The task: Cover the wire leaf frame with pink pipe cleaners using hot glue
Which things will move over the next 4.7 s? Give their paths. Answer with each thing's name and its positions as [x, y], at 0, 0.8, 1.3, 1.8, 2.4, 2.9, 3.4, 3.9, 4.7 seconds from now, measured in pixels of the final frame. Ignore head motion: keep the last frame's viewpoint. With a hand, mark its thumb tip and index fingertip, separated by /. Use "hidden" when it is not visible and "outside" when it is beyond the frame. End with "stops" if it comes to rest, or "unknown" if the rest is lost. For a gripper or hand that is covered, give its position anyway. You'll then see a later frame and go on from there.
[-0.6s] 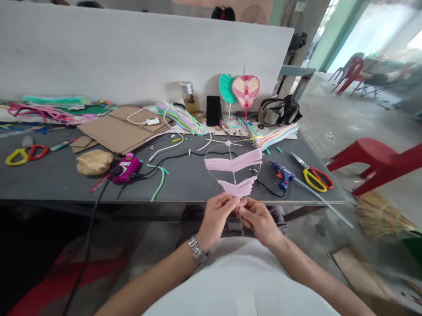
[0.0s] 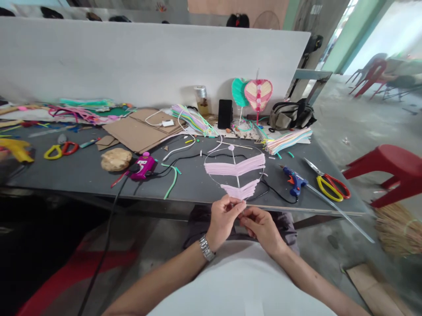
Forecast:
wire leaf frame with pink pipe cleaners: [236, 174] [248, 172] [238, 176] [228, 184] [228, 185] [224, 184] [224, 184] [233, 175] [253, 169]
left hand: [246, 204]/[243, 207] [207, 174]/[207, 175] [214, 156]/[220, 161] [230, 167]/[227, 170] [224, 167]/[224, 169] [220, 160]/[220, 165] [236, 184]/[237, 182] [243, 190]/[237, 191] [197, 217]/[195, 220]
right hand: [239, 217]/[242, 219] [246, 214]/[248, 216] [242, 223]/[243, 224] [237, 231]/[240, 232] [235, 236]/[240, 235] [237, 231]/[240, 231] [238, 231]/[240, 231] [245, 223]/[246, 225] [255, 211]/[257, 214]

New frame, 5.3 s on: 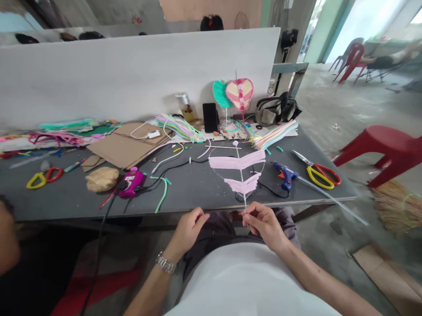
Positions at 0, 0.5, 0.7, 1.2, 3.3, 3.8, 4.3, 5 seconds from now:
wire leaf frame with pink pipe cleaners: [240, 170] [230, 179] [237, 174] [227, 174] [211, 177] stops
long pink pipe cleaner: hidden hidden hidden hidden hidden hidden [272, 119] [204, 165]
left hand: [206, 212]/[199, 224] [220, 161]/[219, 154] [225, 177]/[223, 182] [213, 234]/[215, 231] unknown
right hand: [244, 215]/[247, 217] [238, 226]/[241, 227] [242, 219]/[245, 221] [231, 214]/[234, 215] [276, 132]/[272, 136] [274, 130]/[274, 129] [272, 118]/[270, 121] [216, 167]/[210, 165]

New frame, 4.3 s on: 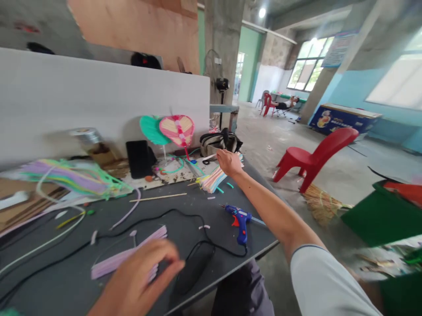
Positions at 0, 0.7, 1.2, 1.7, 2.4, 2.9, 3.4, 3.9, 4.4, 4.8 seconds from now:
wire leaf frame with pink pipe cleaners: [132, 256] [132, 256] [132, 256] [132, 270] [168, 294] [175, 297] [174, 303] [176, 301] [176, 302] [176, 305]
long pink pipe cleaner: [215, 158] [88, 284] [156, 217] [148, 223] outside outside outside [196, 299] [199, 286] [197, 260]
right hand: [214, 158]/[213, 160] [122, 273]/[109, 273] [149, 223]/[142, 226] [140, 230]/[125, 227] outside outside outside [182, 297]/[170, 310] [187, 289]/[174, 310] [183, 290]/[175, 311]

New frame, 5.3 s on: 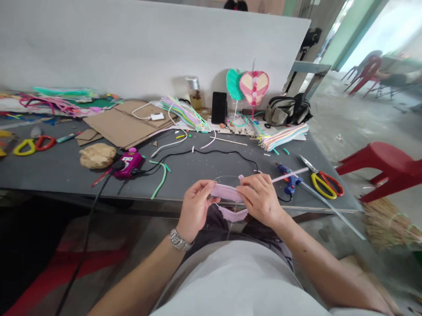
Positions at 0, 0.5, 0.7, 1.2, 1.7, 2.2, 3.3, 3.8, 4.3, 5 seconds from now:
wire leaf frame with pink pipe cleaners: [234, 198] [233, 197] [232, 197] [234, 198] [237, 198] [237, 199] [245, 205] stops
long pink pipe cleaner: [267, 182] [261, 195] [259, 193] [260, 191] [264, 189] [264, 189] [292, 205] [289, 207] [283, 203] [282, 200]
left hand: [217, 183]/[214, 186] [216, 183]/[214, 185] [218, 184]/[216, 184] [219, 184]/[216, 184] [221, 184]/[218, 185] [223, 186]/[220, 185] [234, 188]/[230, 187] [233, 189]/[226, 187] [233, 189]/[228, 187] [233, 190]/[228, 190]

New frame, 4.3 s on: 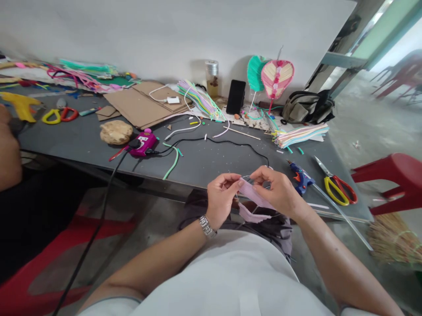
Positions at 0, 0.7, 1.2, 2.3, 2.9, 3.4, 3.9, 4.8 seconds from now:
wire leaf frame with pink pipe cleaners: [255, 199] [254, 200] [255, 200] [259, 190] [230, 163] [228, 163] [228, 164] [230, 167]
long pink pipe cleaner: [297, 202] [296, 199] [300, 206] [312, 205] [202, 185] [209, 188] [212, 191] [207, 194]
blue hot glue gun: [301, 177] [301, 177] [301, 177] [301, 177] [301, 177] [301, 177] [279, 168] [238, 150]
left hand: [245, 181]/[239, 178] [246, 182]/[240, 181] [246, 186]/[240, 185] [232, 163]/[227, 162] [217, 147]/[217, 146] [216, 150]/[215, 147] [215, 151]/[215, 148] [218, 154]/[219, 156]
right hand: [256, 186]/[251, 181] [254, 186]/[249, 184] [254, 188]/[249, 185] [272, 198]/[256, 194] [234, 178]/[226, 170] [299, 179]/[301, 181] unknown

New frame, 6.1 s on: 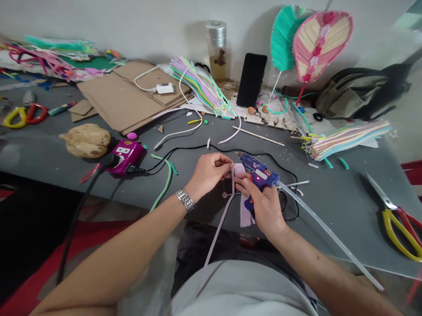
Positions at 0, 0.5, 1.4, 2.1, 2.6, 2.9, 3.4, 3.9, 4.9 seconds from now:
blue hot glue gun: [260, 176] [262, 184] [249, 187] stops
right hand: [242, 177]/[240, 176] [252, 189]/[261, 193] [252, 191]/[259, 197] [251, 189]/[259, 196] [250, 188]/[258, 196] [250, 188]/[258, 196] [251, 188]/[259, 195] stops

